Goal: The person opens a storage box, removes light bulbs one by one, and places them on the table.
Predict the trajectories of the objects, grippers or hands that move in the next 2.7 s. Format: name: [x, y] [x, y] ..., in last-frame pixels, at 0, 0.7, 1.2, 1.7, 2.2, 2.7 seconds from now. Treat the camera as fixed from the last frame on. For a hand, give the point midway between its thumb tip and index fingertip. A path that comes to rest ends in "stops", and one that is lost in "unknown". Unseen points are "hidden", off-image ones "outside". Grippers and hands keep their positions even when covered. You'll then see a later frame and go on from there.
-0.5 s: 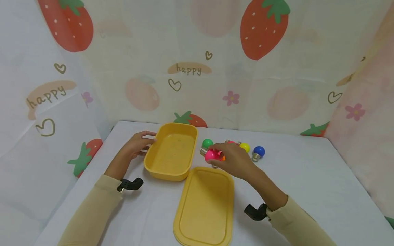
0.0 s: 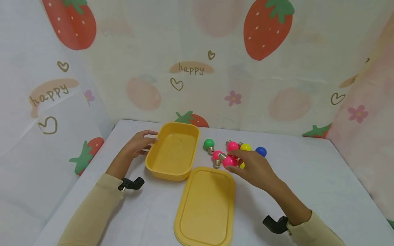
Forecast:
pink light bulb: [228, 162] [247, 167] [258, 171] [265, 172] stops
right hand: [223, 160] [239, 167] [249, 168] [256, 170] stops

